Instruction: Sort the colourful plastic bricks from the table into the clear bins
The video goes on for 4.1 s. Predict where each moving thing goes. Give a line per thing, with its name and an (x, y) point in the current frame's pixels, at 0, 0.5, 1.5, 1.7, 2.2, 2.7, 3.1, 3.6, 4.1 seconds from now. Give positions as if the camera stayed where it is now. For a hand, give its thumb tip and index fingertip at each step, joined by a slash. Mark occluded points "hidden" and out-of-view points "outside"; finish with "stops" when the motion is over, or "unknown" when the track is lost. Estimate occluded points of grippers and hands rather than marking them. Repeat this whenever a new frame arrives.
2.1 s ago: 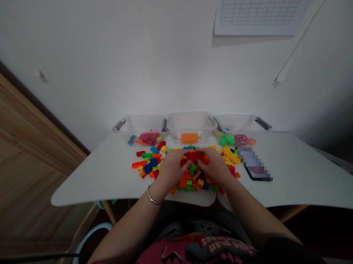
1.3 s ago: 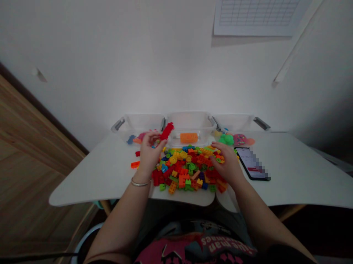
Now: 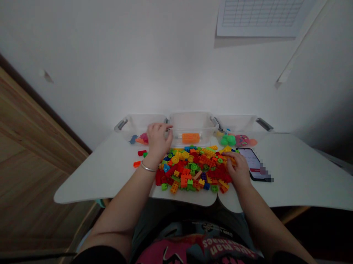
orange brick: hidden hidden (208, 154) (190, 127) (143, 119) (144, 125) (144, 131) (145, 137) (145, 137)
left hand: (171, 132)/(172, 128) (206, 163)/(207, 158) (205, 157)/(205, 152) (189, 132)/(189, 126) (145, 122)/(141, 120) (145, 130)/(144, 130) (151, 118)/(149, 114) (174, 156)/(173, 151) (178, 162)/(176, 156)

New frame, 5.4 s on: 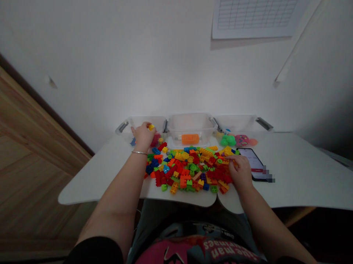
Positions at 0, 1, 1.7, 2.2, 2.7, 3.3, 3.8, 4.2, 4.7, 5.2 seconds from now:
round yellow piece: (151, 127) (157, 139) stops
round yellow piece: (185, 155) (185, 155) (186, 156) (152, 128) (143, 127) (150, 138) stops
round yellow piece: (190, 159) (190, 159) (190, 159) (190, 159) (190, 159) (190, 159) (191, 159) (192, 159) (192, 159) (183, 140)
left hand: (154, 128)/(152, 125) (183, 153)/(183, 145) (187, 160)/(188, 152) (159, 127)/(152, 124) (148, 127)/(144, 124) (147, 126)/(145, 124) (192, 156)/(195, 155) (189, 158)/(193, 160) (190, 159)/(191, 161) (182, 145)/(181, 139)

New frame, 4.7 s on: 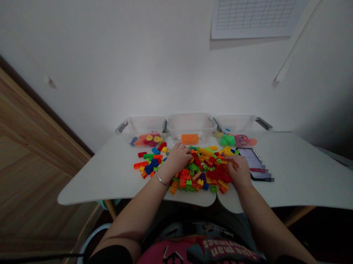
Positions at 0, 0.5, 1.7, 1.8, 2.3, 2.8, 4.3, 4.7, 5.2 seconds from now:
round yellow piece: (191, 159) (183, 140) hidden hidden (152, 136) (152, 136) (152, 136) (152, 136) hidden
small red piece: hidden hidden hidden hidden hidden hidden (197, 159) (230, 133) hidden
left hand: (189, 159)/(190, 161) (182, 145)/(181, 139) (152, 128)/(147, 121) (152, 127)/(147, 120) (200, 163)/(202, 157) (203, 165)/(200, 163) (202, 162)/(199, 152) (182, 173)/(184, 165) (182, 174)/(183, 166)
right hand: (229, 161)/(224, 160) (229, 161)/(224, 160) (229, 161)/(223, 160) (229, 161)/(223, 160) (230, 161)/(224, 161) (229, 161)/(223, 161) (203, 165)/(198, 158) (226, 135)/(227, 132) (225, 128)/(225, 128)

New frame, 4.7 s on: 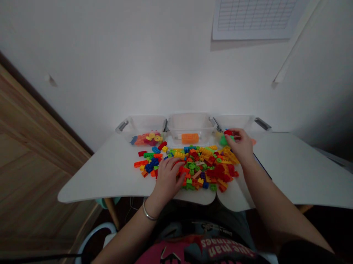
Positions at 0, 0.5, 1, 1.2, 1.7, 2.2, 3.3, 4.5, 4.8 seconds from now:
small plastic piece: hidden hidden hidden hidden hidden hidden (192, 164) (145, 129) hidden
left hand: (183, 172)/(184, 164) (182, 173)/(184, 165) (181, 170)/(183, 162) (181, 170)/(183, 162) (181, 169)/(183, 161) (181, 169)/(183, 161) (191, 164)/(192, 159) (144, 129)/(144, 128) (147, 125)/(147, 123)
right hand: (225, 135)/(227, 132) (224, 128)/(224, 128) (225, 127)/(226, 128) (229, 123)/(227, 122) (220, 161)/(217, 157) (219, 159)/(217, 155) (197, 172)/(192, 167) (199, 173)/(195, 171) (199, 173)/(194, 171)

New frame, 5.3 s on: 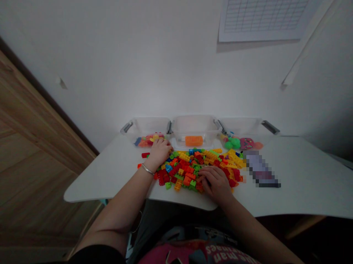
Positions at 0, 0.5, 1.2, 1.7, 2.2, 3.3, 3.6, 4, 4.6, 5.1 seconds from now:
small thin toy piece: hidden (172, 151) (201, 165) (232, 138) hidden hidden hidden hidden hidden hidden
small light green piece: hidden hidden hidden hidden hidden hidden hidden hidden (169, 152) (144, 125)
left hand: (170, 151)/(172, 151) (170, 153)/(172, 153) (200, 166)/(198, 166) (193, 167)/(194, 163) (182, 169)/(182, 162) (174, 162)/(174, 156) (167, 157)/(170, 151) (169, 158)/(174, 154) (171, 153)/(173, 150) (144, 126)/(144, 122)
right hand: (203, 177)/(198, 175) (202, 177)/(197, 175) (204, 170)/(200, 163) (228, 140)/(229, 137) (238, 129)/(240, 129) (235, 161)/(236, 154) (233, 166)/(230, 159) (233, 167)/(229, 161) stops

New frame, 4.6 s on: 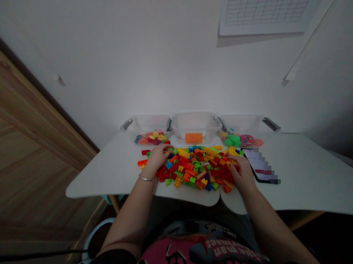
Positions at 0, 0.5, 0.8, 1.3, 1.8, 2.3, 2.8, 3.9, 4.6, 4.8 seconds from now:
small light green piece: (169, 150) (144, 122) (150, 130) hidden hidden hidden hidden hidden hidden hidden
dark blue brick: (156, 159) (156, 159) (156, 159) (156, 159) (156, 159) (157, 159) (158, 151) (162, 127) hidden hidden
left hand: (170, 151)/(173, 147) (143, 124)/(143, 120) (150, 128)/(149, 129) (151, 128)/(149, 124) (156, 160)/(156, 154) (157, 163)/(156, 155) (160, 155)/(160, 143) (160, 126)/(158, 125) (150, 136)/(152, 130) (156, 153)/(159, 149)

